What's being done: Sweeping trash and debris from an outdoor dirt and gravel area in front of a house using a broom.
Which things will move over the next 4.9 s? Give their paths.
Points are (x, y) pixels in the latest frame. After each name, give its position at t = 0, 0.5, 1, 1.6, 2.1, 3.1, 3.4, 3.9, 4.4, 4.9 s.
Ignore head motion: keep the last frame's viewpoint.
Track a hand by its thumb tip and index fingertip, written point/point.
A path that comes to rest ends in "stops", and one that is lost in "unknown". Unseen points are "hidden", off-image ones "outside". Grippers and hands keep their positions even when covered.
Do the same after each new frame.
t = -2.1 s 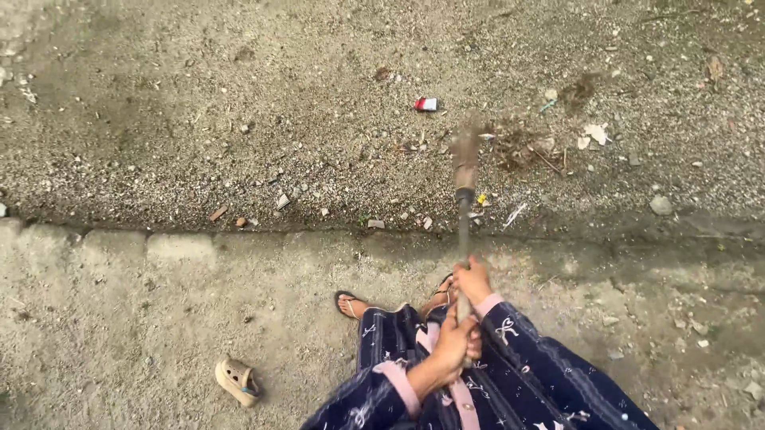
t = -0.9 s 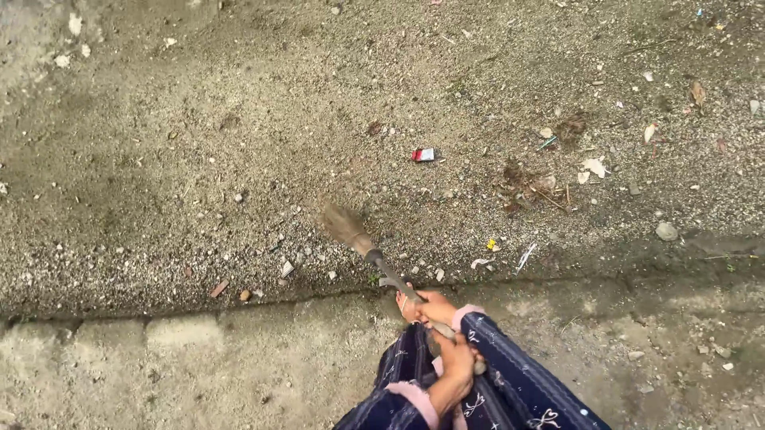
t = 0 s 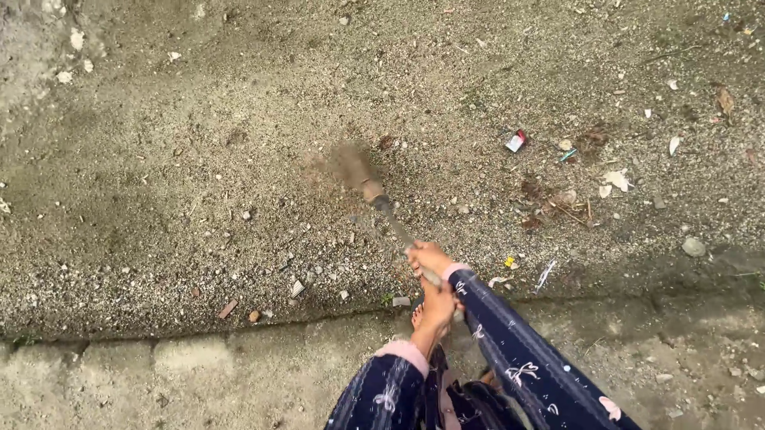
stick broom with wooden handle: (390, 217) (517, 200) (475, 346) (687, 310) (604, 401) (620, 411) (763, 334) (714, 312) (747, 272) (636, 288)
small yellow plastic piece: (509, 262) (509, 262) (509, 262) (629, 238) (618, 226) stops
clump of dry leaves and paper scraps: (582, 191) (582, 191) (582, 191) (719, 243) (605, 182) (605, 182) (605, 182) (605, 182) (753, 210) outside
left hand: (449, 279)/(433, 273) (503, 316)/(496, 294) (587, 409)/(574, 405) outside outside outside outside outside outside outside
right hand: (408, 252)/(406, 247) (492, 241)/(492, 241) (496, 362)/(496, 366) (658, 350)/(656, 351) (607, 411)/(606, 415) (652, 429)/outside (752, 352)/(755, 357) (722, 349)/(716, 345) (739, 309)/(735, 312) (644, 324)/(641, 323)

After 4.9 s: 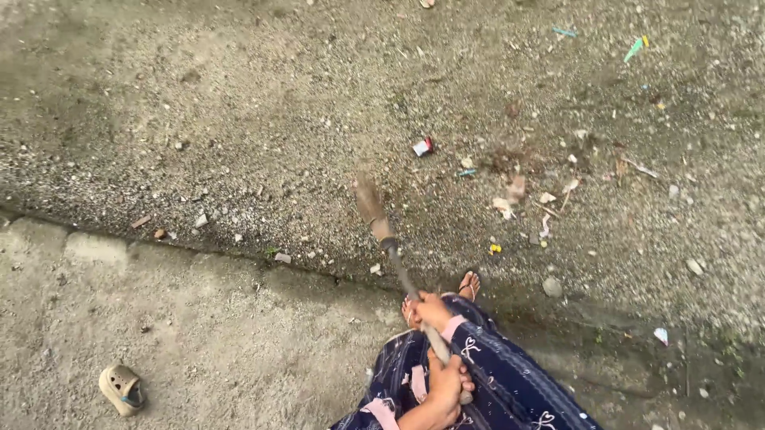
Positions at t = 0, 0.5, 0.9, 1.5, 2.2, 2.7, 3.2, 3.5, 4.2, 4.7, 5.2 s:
stick broom with wooden handle: (397, 263) (529, 212) (452, 185) (534, 162) (465, 152) (461, 79) (447, 79) (483, 19) outside outside outside
red and white cigarette pack: (422, 147) (422, 147) (422, 147) (533, 84) (727, 31) stops
left hand: (463, 355)/(451, 345) (548, 296)/(541, 288) (508, 285)/(494, 267) (533, 249)/(529, 238) (524, 204)/(510, 202) (475, 158)/(467, 142) (479, 124)/(475, 124) (457, 81)/(454, 72) (490, 7)/(488, 2) outside outside
right hand: (409, 303)/(409, 302) (517, 245)/(516, 248) (453, 233)/(454, 231) (513, 205)/(511, 204) (473, 180)/(470, 179) (449, 131)/(453, 128) (448, 113)/(448, 115) (462, 69)/(460, 73) (491, 18)/(488, 20) outside outside

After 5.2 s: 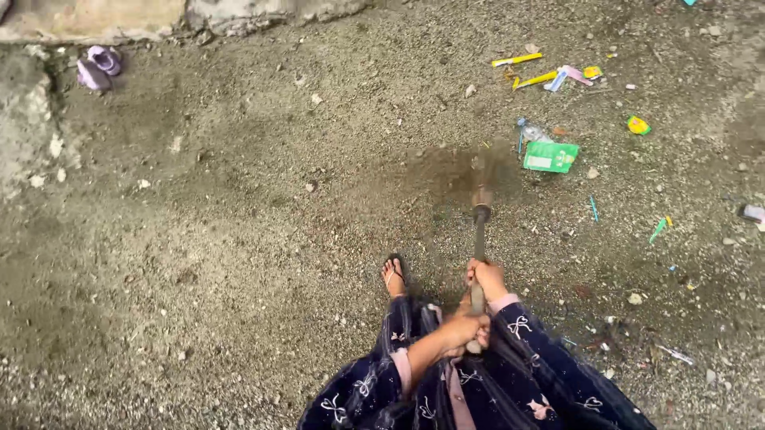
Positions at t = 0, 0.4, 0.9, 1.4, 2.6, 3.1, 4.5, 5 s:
stick broom with wooden handle: (480, 229) (456, 197) (385, 212) (607, 168) (615, 100) (514, 119) (644, 46) (629, 58)
green plastic pouch: (550, 156) (550, 156) (550, 156) (592, 162) (701, 131) stops
long yellow wrapper: (516, 59) (516, 59) (516, 59) (516, 59) (516, 59) (516, 59) (516, 59) (594, 33)
pink and white wrapper: (569, 75) (569, 75) (569, 75) (569, 75) (683, 22) (583, 69) (583, 69) (598, 63)
small yellow sachet: (592, 73) (592, 73) (592, 73) (592, 73) (694, 6) (701, 40) stops
left hand: (493, 320)/(490, 313) (455, 300)/(447, 293) (456, 279)/(455, 283) (616, 245)/(612, 245) (594, 209)/(589, 195) (576, 177)/(578, 184) unknown
right hand: (467, 261)/(466, 263) (438, 235)/(439, 233) (395, 247)/(395, 247) (581, 200)/(581, 202) (567, 152)/(574, 147) (516, 150)/(519, 153) (624, 89)/(641, 79) (617, 80)/(616, 81)

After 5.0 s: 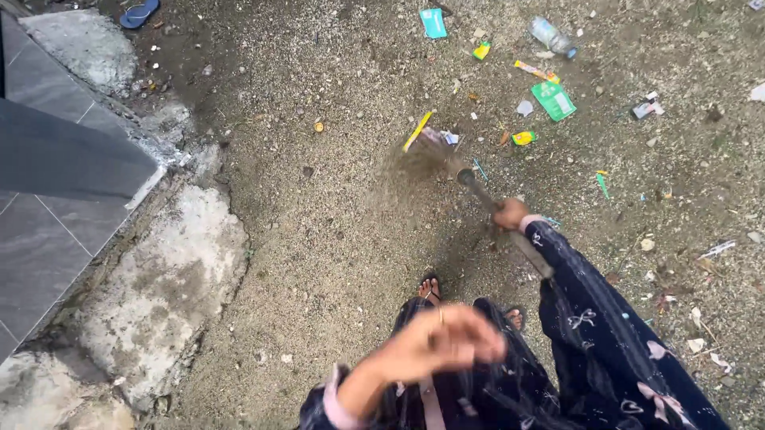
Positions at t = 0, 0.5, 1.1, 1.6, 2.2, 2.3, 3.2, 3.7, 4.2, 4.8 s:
stick broom with wooden handle: (480, 193) (554, 210) (572, 376) (615, 305) outside (630, 377) outside (714, 403) outside (760, 370)
long yellow wrapper: (417, 130) (461, 112) stops
small yellow plastic piece: hidden (721, 425) (721, 425) (721, 425) (721, 425) (721, 425) (721, 425) (721, 425) (721, 425) outside
clump of dry leaves and paper scraps: hidden (680, 379) (680, 379) (680, 379) (680, 379) (680, 379) (680, 379) (750, 352) outside (752, 258)
left hand: (469, 368)/(484, 346) (542, 326)/(528, 307) (530, 373)/(523, 376) (550, 397)/(536, 388) outside (591, 410)/(587, 418) outside outside outside outside
right hand: (493, 221)/(489, 212) (527, 250)/(527, 255) (520, 347)/(512, 343) (566, 336)/(565, 332) (579, 411)/(576, 409) (573, 371)/(569, 369) outside (661, 406)/(655, 401) outside (740, 420)/(729, 401)

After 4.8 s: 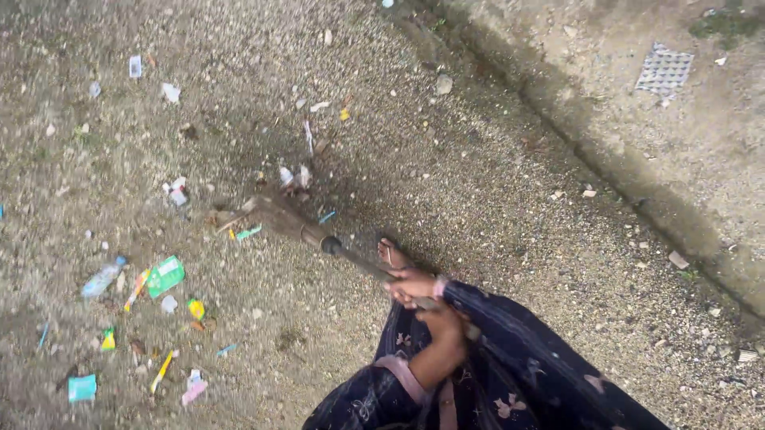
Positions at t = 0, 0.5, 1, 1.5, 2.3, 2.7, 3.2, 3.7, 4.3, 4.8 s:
stick broom with wooden handle: (347, 254) (555, 248) (623, 265) (602, 230) (553, 215) (491, 213) (537, 217) (510, 179) (482, 179) (388, 187)
small yellow plastic piece: (344, 115) (278, 106) stops
clump of dry leaves and paper scraps: (281, 185) (296, 191) stops
left hand: (438, 294)/(449, 306) (550, 334)/(545, 340) (617, 314)/(612, 321) (627, 335)/(633, 342) (562, 281)/(561, 281) (575, 288)/(578, 296) (551, 277)/(552, 278) (515, 248)/(516, 246) (531, 259)/(532, 263) (452, 243)/(455, 243)
right hand: (387, 287)/(380, 276) (534, 280)/(531, 285) (585, 284)/(581, 285) (599, 277)/(595, 269) (525, 251)/(525, 252) (515, 256)/(509, 243) (522, 247)/(523, 249) (496, 224)/(495, 228) (483, 225)/(479, 219) (407, 224)/(395, 208)

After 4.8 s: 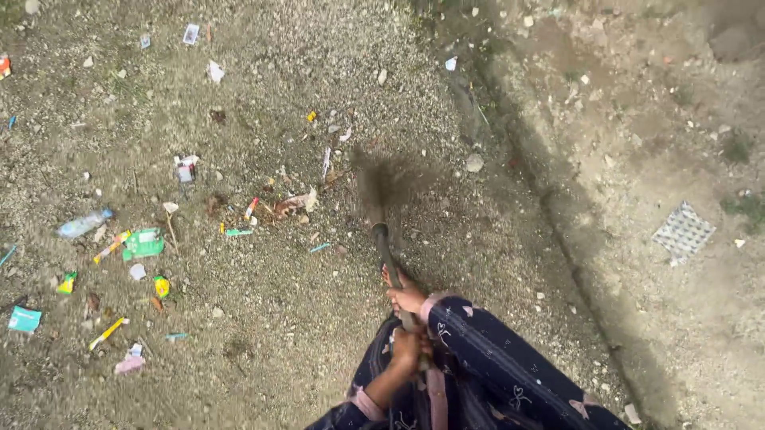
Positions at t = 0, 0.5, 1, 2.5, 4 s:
stick broom with wooden handle: (384, 247) (452, 179) (373, 147) (393, 61) outside
left hand: (424, 326)/(427, 329) (441, 248)/(440, 251) (473, 190)/(479, 197) (495, 78)/(496, 80) outside
right hand: (389, 290)/(384, 269) (420, 220)/(419, 216) (414, 175)/(407, 167) (424, 85)/(418, 86) outside

